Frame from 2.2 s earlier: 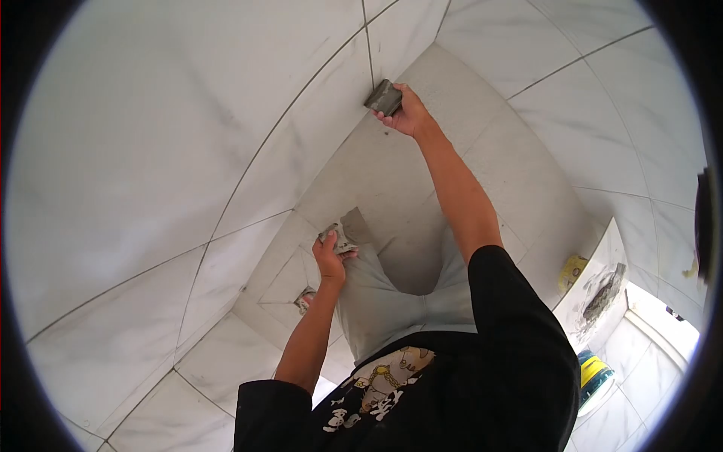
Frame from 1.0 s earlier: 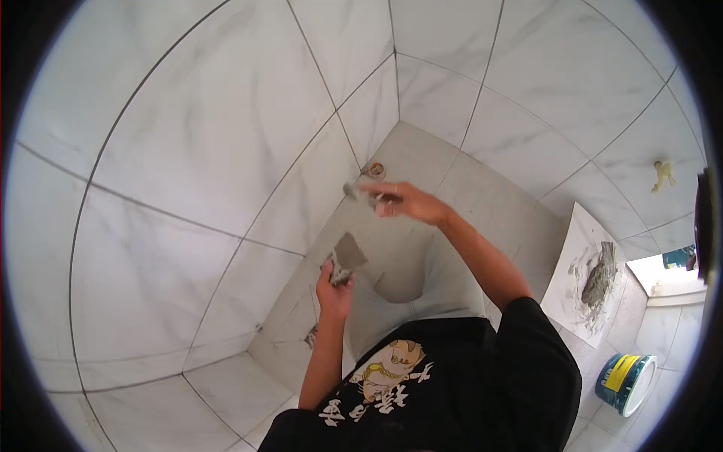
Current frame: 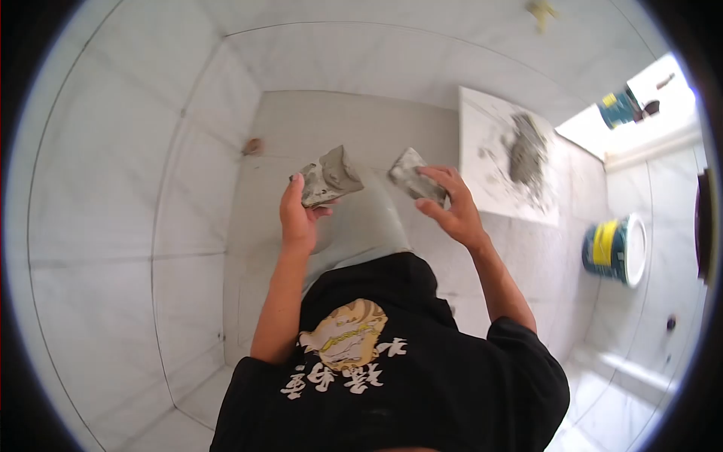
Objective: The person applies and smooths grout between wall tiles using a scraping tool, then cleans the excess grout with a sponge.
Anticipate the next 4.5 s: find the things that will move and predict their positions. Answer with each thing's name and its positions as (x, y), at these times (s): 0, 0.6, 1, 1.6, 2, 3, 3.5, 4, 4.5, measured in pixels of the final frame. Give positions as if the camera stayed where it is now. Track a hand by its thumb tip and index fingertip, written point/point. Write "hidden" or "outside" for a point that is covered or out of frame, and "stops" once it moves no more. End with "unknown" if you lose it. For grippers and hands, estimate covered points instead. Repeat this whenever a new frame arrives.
grout-covered flat scraper: (416, 177) (559, 122) (535, 168) (532, 196) hidden hidden hidden hidden hidden
flat scraper loaded with grout: (328, 177) (516, 96) (480, 134) (474, 148) (474, 148) hidden hidden hidden hidden
left hand: (298, 175)/(320, 173) (525, 80)/(524, 91) (477, 119)/(476, 125) (448, 141)/(440, 128) (283, 272)/(258, 262) (494, 366)/(495, 368) (518, 409)/(519, 408) (531, 384)/(533, 388) (526, 423)/(526, 426)
right hand: (425, 201)/(424, 169) (555, 153)/(555, 125) (539, 165)/(544, 157) (524, 206)/(543, 197) (391, 168)/(398, 176) outside outside outside outside

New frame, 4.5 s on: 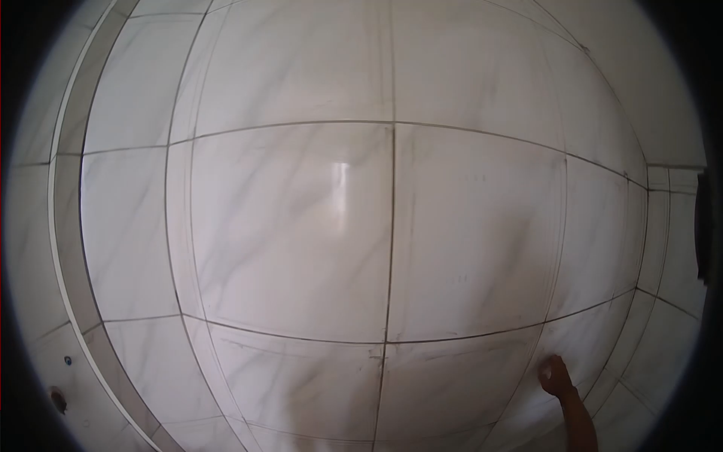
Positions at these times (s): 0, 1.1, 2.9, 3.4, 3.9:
left hand: (283, 448)/(278, 438) outside unknown
right hand: (542, 375)/(544, 371) outside unknown

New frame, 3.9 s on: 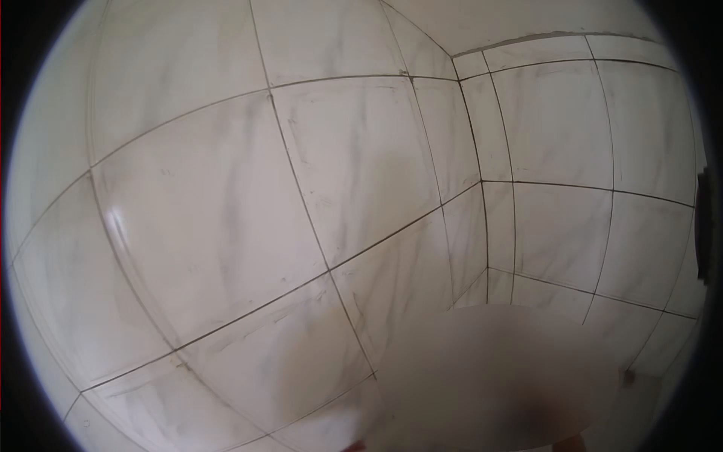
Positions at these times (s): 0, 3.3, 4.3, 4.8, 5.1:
blue sponge: hidden (418, 57) (455, 86) (408, 58) (414, 62)
left hand: outside/(358, 439) (202, 246)/(207, 230) (209, 237)/(209, 228) (209, 236)/(207, 227) (204, 240)/(203, 228)
right hand: (520, 398)/(520, 398) (428, 48)/(418, 36) (453, 83)/(453, 83) (412, 63)/(408, 48) (418, 65)/(407, 58)

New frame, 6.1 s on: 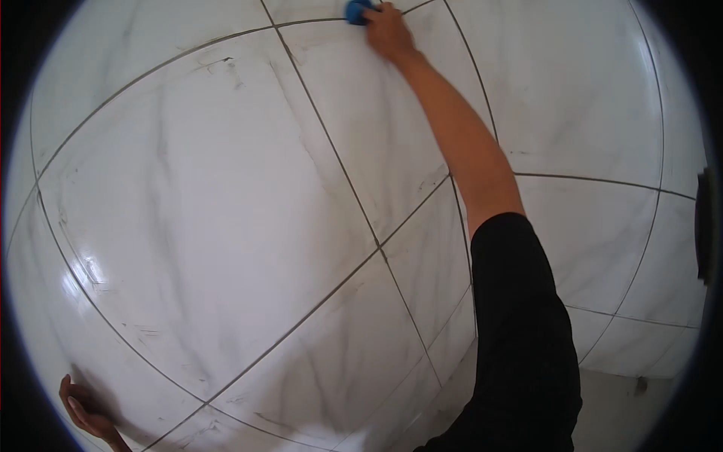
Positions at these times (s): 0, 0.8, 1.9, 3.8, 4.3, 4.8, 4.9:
blue sponge: (360, 11) (424, 66) (248, 17) (42, 173) (143, 69) (276, 15) (312, 9)
left hand: (68, 394)/(63, 376) (67, 398)/(69, 380) (70, 399)/(71, 379) outside unknown
right hand: (371, 23)/(364, 15) (417, 43)/(407, 33) (249, 29)/(256, 13) (61, 166)/(43, 172) unknown

